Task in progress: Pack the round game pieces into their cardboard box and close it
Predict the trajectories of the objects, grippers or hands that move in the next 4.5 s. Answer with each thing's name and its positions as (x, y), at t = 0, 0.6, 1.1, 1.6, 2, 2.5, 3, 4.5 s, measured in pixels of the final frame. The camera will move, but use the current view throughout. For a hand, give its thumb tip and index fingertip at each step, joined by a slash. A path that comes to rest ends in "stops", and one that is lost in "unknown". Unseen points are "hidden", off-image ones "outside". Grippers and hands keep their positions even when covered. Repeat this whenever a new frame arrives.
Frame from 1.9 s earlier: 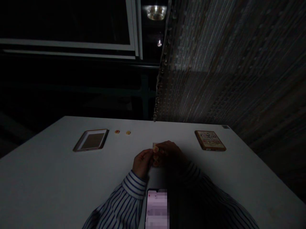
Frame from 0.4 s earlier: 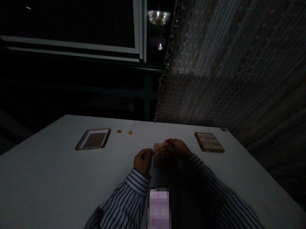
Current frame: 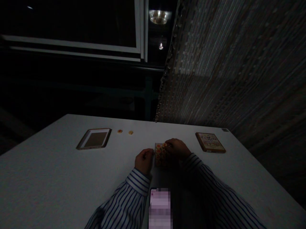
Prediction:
left hand: (152, 150)/(153, 151) (153, 151)/(153, 151) (153, 151)/(154, 152) (152, 151)/(154, 151) (152, 151)/(153, 152) (153, 151)/(154, 152) (153, 151)/(154, 152) (133, 147)/(131, 143)
right hand: (166, 147)/(165, 144) (165, 147)/(165, 145) (166, 147)/(165, 146) (165, 147)/(164, 146) (166, 147)/(164, 146) (166, 147)/(164, 146) (167, 147)/(164, 145) (153, 139)/(151, 136)

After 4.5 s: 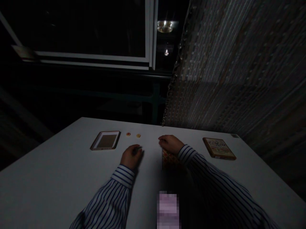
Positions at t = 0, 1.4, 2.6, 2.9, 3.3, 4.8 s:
round wooden game piece: (139, 135) (139, 135) (141, 133) (142, 134) (147, 137) (164, 149)
left hand: (142, 150)/(140, 146) (140, 139)/(139, 134) (141, 135)/(141, 131) (142, 136)/(142, 131) (148, 139)/(148, 134) (164, 152)/(162, 150)
right hand: (160, 143)/(158, 139) (147, 140)/(147, 139) (150, 138)/(148, 134) (153, 135)/(151, 131) (160, 136)/(158, 131) (174, 148)/(170, 142)

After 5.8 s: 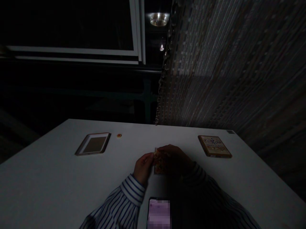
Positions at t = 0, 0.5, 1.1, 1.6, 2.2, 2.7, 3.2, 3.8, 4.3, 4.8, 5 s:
round wooden game piece: (156, 153) (156, 154) (157, 154) (157, 154) (156, 155) (158, 153) (165, 148) (170, 147) (170, 149) stops
right hand: (161, 157)/(157, 152) (160, 157)/(156, 152) (160, 154)/(157, 152) (161, 153)/(156, 151) (157, 157)/(155, 153) (160, 157)/(158, 151) (167, 152)/(165, 145) (172, 149)/(170, 145) (172, 151)/(170, 148) stops

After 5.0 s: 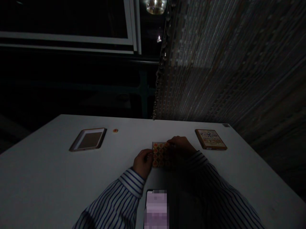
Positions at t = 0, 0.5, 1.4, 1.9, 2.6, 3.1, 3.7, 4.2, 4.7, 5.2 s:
left hand: (151, 154)/(153, 152) (151, 154)/(154, 152) (152, 155)/(154, 153) (151, 155)/(154, 153) (152, 155)/(153, 153) (151, 155)/(154, 153) (152, 155)/(153, 153) (150, 153)/(151, 151) (137, 154)/(137, 151) (124, 151)/(123, 147)
right hand: (169, 145)/(168, 143) (169, 145)/(167, 143) (168, 145)/(167, 144) (169, 146)/(167, 144) (169, 146)/(167, 145) (169, 147)/(167, 145) (171, 141)/(171, 141) (172, 138)/(170, 137) (167, 138)/(165, 136) (150, 138)/(147, 138)

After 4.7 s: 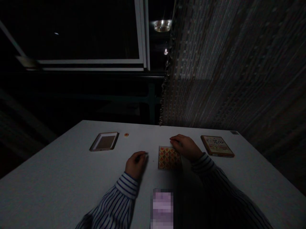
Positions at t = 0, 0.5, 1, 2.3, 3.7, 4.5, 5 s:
left hand: (145, 155)/(145, 153) (134, 152)/(133, 149) (127, 149)/(127, 145) (126, 137)/(126, 133) (126, 134)/(125, 132) (128, 132)/(127, 128) (131, 132)/(130, 128)
right hand: (172, 142)/(170, 140) (157, 141)/(154, 141) (143, 139)/(141, 141) (133, 137)/(133, 137) (134, 137)/(134, 136) (138, 134)/(137, 131) (142, 135)/(141, 131)

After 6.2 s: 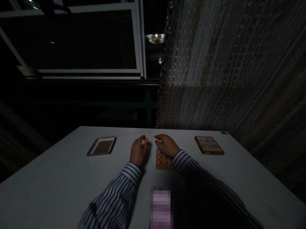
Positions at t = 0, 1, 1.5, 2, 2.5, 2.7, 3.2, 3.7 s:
round wooden game piece: (146, 140) (156, 145) (160, 148) (163, 150) stops
left hand: (147, 142)/(146, 136) (157, 147)/(156, 141) (161, 150)/(160, 144) (163, 153)/(162, 147) (164, 153)/(163, 148) (164, 154)/(163, 148) (164, 154)/(163, 148) (161, 153)/(162, 150)
right hand: (156, 141)/(154, 137) (167, 143)/(163, 140) (169, 145)/(165, 142) (168, 148)/(166, 148) stops

